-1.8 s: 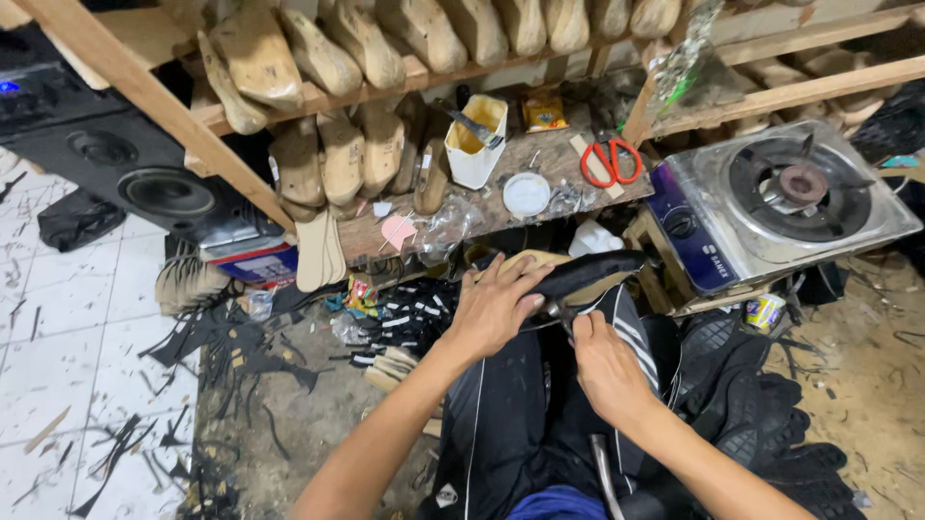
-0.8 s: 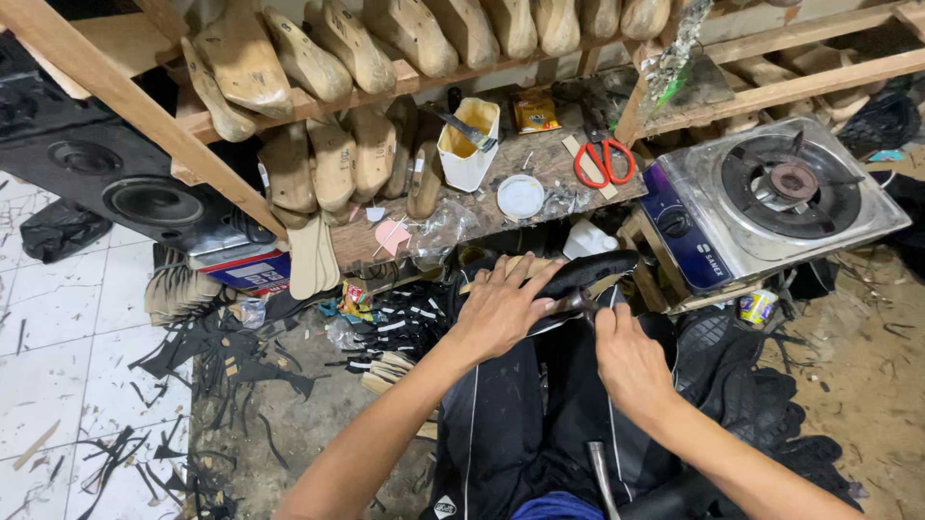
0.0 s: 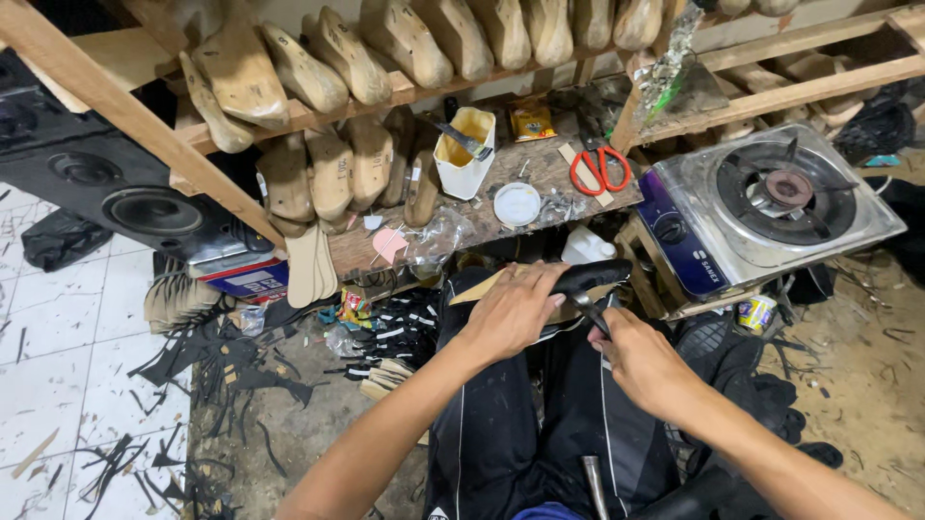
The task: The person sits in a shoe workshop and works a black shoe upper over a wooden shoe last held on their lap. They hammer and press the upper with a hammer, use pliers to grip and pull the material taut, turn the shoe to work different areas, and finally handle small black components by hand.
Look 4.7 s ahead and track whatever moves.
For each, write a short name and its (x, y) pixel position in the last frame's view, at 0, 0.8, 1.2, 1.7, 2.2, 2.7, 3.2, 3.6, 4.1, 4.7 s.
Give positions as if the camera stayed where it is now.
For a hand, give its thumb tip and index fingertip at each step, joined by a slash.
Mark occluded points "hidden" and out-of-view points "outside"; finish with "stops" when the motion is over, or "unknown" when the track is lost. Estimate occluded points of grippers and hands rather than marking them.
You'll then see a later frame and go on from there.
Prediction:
black shoe upper on wooden last: (556, 285) (552, 299) (550, 301) (551, 298) (546, 301) (548, 291) (550, 291) (554, 287) (515, 291) (540, 300)
metal pliers with black handles: (597, 319) (536, 498) (536, 491) (536, 491) (536, 491) (536, 491) (536, 491) (536, 491) (536, 491) (570, 440)
cobbler's hammer with long curved head: (597, 491) (596, 496) (596, 497) (780, 383) (628, 316) (620, 304) (581, 325) (547, 317) (600, 492) (597, 494)
left hand: (560, 299)/(563, 260) (573, 290)/(575, 266) (578, 299)/(576, 269) (547, 322)/(553, 275) (545, 321)/(545, 272) (507, 319)/(496, 272) (503, 313)/(494, 275) (504, 317)/(494, 278) (511, 318)/(482, 253) (529, 321)/(532, 279)
right hand: (609, 350)/(601, 331) (550, 499)/(531, 485) (646, 510)/(633, 493) (700, 393)/(703, 371) (600, 328)/(597, 349) (589, 323)/(593, 294) (554, 328)/(557, 316) (540, 343)/(549, 339) (641, 474)/(643, 457) (565, 440)/(572, 429)

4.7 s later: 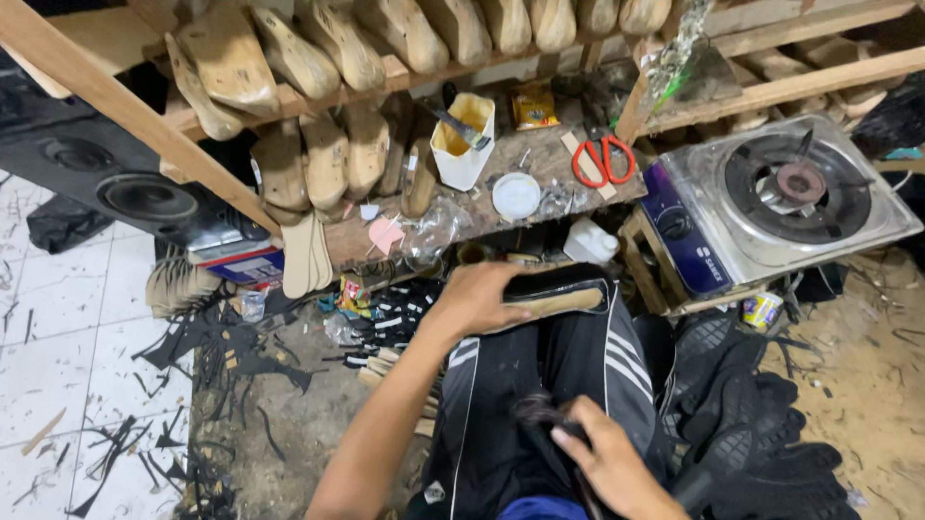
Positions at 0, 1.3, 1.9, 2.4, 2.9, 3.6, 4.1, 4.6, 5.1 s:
metal pliers with black handles: (561, 439) (548, 336) (562, 334) (591, 314) (607, 328) (590, 317) (541, 363) (529, 351) (519, 351)
left hand: (526, 315)/(530, 273) (512, 312)/(529, 281) (541, 296)/(543, 259) (540, 302)/(541, 262) (568, 285)/(564, 249) (553, 314)/(560, 245) (499, 339)/(505, 293) stops
right hand: (559, 435)/(566, 425) (537, 349)/(552, 345) (565, 349)/(570, 340) (593, 332)/(601, 315) (619, 353)/(616, 326) (579, 324)/(587, 322) (532, 362)/(516, 366) (518, 373)/(530, 366) (530, 368)/(537, 351)

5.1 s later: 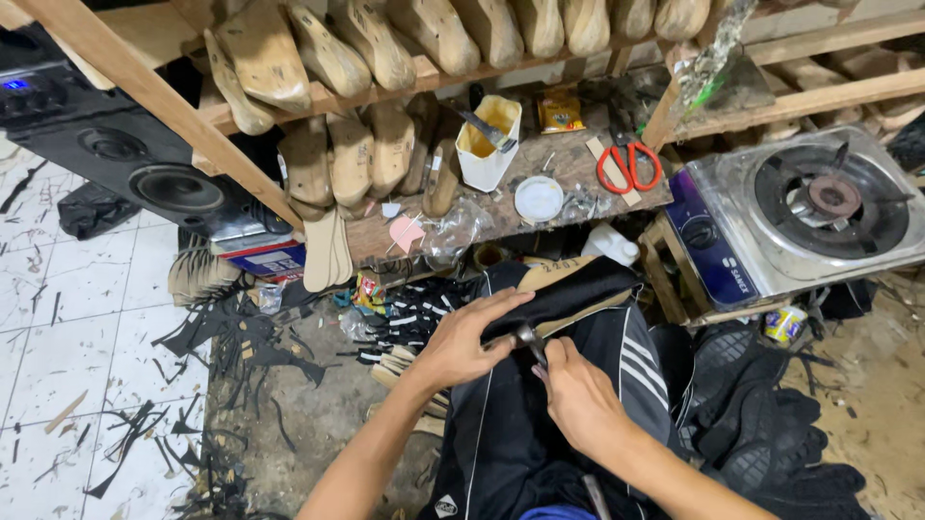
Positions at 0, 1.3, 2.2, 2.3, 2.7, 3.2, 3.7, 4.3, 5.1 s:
metal pliers with black handles: (541, 355) (563, 354) (570, 366) (566, 369) (574, 385) (549, 371) (534, 375) (556, 364) (556, 372)
left hand: (512, 343)/(529, 293) (529, 336)/(543, 287) (517, 355)/(536, 307) (521, 357)/(537, 305) (521, 362)/(528, 309) (515, 363)/(526, 313) (507, 334)/(516, 299) (530, 334)/(534, 295) (542, 326)/(541, 283)
right hand: (547, 373)/(554, 356) (560, 368)/(567, 357) (562, 390)/(564, 382) (578, 388)/(577, 370) (557, 387)/(550, 383) (545, 391)/(554, 379) (550, 394)/(547, 379) (581, 390)/(574, 366) (546, 391)/(557, 389)

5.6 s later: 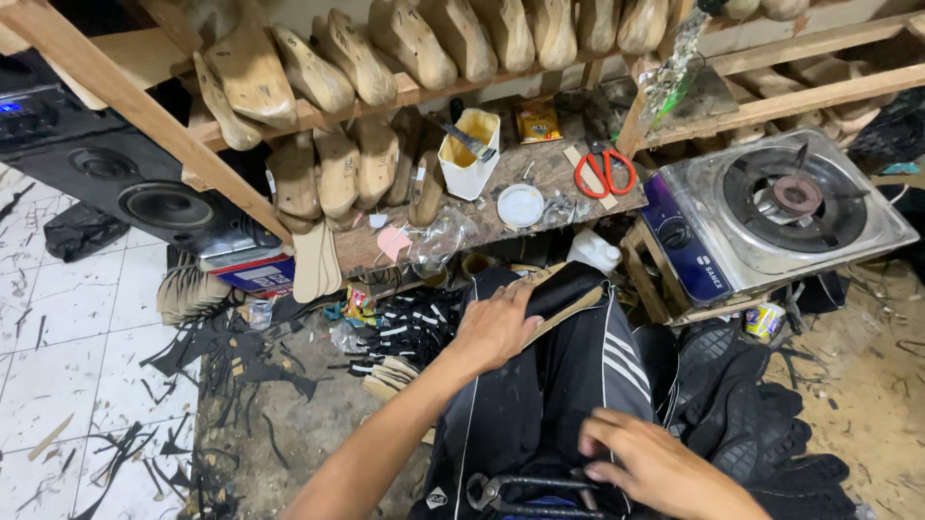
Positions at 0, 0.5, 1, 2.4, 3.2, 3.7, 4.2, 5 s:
black shoe upper on wooden last: (546, 299) (547, 316) (563, 311) (564, 311) (560, 313) (559, 313) (564, 309) (568, 301)
cobbler's hammer with long curved head: (591, 500) (637, 458) (715, 389) (640, 338) (659, 303) (654, 299) (604, 335) (528, 341)
left hand: (537, 321)/(525, 282) (505, 358)/(503, 298) (531, 349)/(529, 307) (526, 345)/(525, 306) (522, 345)/(521, 309) (521, 343)/(520, 305) (522, 344)/(521, 308) (520, 342)/(521, 315)
right hand: (605, 474)/(598, 450) (736, 517)/(730, 514) (643, 396)/(644, 371) (605, 350)/(611, 321) (636, 342)/(642, 320) (638, 329)/(647, 314) (585, 358)/(589, 348) (539, 365)/(552, 344)

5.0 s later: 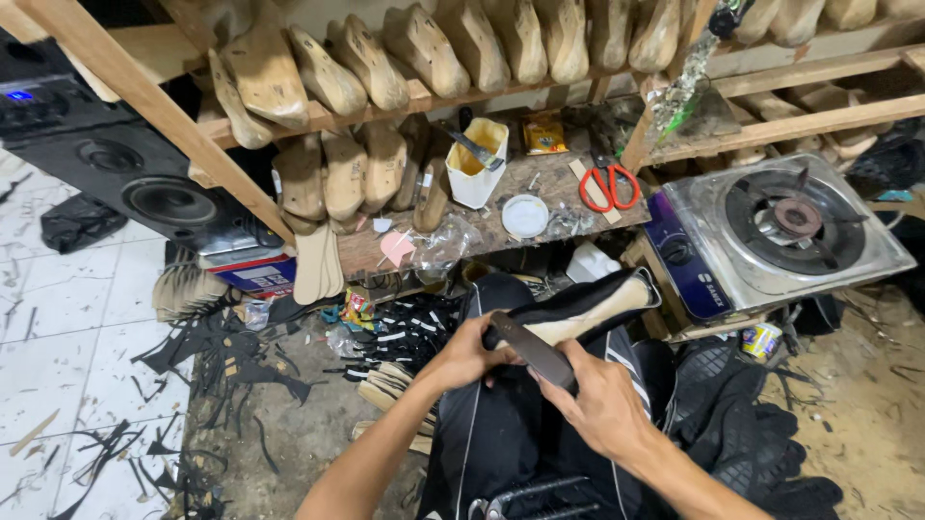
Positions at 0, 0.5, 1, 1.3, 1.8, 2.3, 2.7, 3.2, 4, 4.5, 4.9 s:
black shoe upper on wooden last: (569, 313) (569, 327) (578, 374) (540, 340) (539, 327) (545, 333) (547, 350) (537, 343) (562, 366) (551, 338) (524, 282)
cobbler's hammer with long curved head: (535, 351) (617, 487) (584, 495) stops
left hand: (520, 352)/(522, 326) (500, 360)/(522, 315) (487, 356)/(520, 333) (482, 320)/(547, 312) (489, 296)/(579, 315) (495, 292)/(578, 302) (500, 317)/(563, 317) (525, 384)/(476, 311) (585, 358)/(541, 252) (574, 352)/(540, 266) (546, 309)/(514, 224)
right hand: (540, 376)/(554, 355) (625, 495)/(625, 465) (624, 373)/(615, 356) (569, 408)/(585, 376) (540, 442)/(562, 390) (581, 454)/(605, 376) (566, 416)/(587, 362) (571, 393)/(581, 335) (596, 355)/(605, 285) (570, 334)/(578, 274) (519, 506)/(518, 479)

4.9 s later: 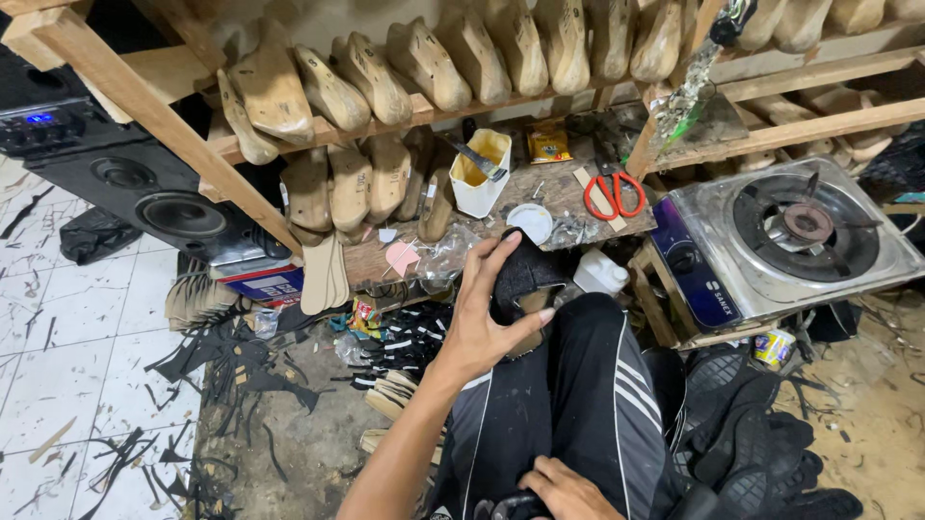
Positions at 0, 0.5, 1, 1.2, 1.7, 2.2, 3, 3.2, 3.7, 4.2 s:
black shoe upper on wooden last: (526, 293) (539, 287) (547, 290) (535, 284) (520, 292) (527, 287) (494, 282) (501, 286) (553, 347) (538, 358)
metal pliers with black handles: (520, 507) (616, 382) (594, 352) (571, 340) (556, 449) (573, 378) (578, 221) (571, 208) (578, 214) (578, 214)
left hand: (549, 320)/(516, 235) (561, 317)/(548, 251) (558, 328)/(561, 262) (549, 315)/(544, 255) (539, 294)/(516, 231) (550, 316)/(532, 258) (508, 273)/(464, 214) (514, 261)/(482, 201) (593, 347)/(581, 304) (599, 377)/(609, 333)
right hand: (527, 518)/(525, 490) (588, 418)/(585, 396) (583, 383)/(596, 369) (557, 357)/(562, 335) (541, 462)/(526, 458) (569, 365)/(547, 369) (564, 228)/(578, 198) (557, 207)/(565, 185) (627, 312)/(600, 304) (625, 329)/(594, 316)

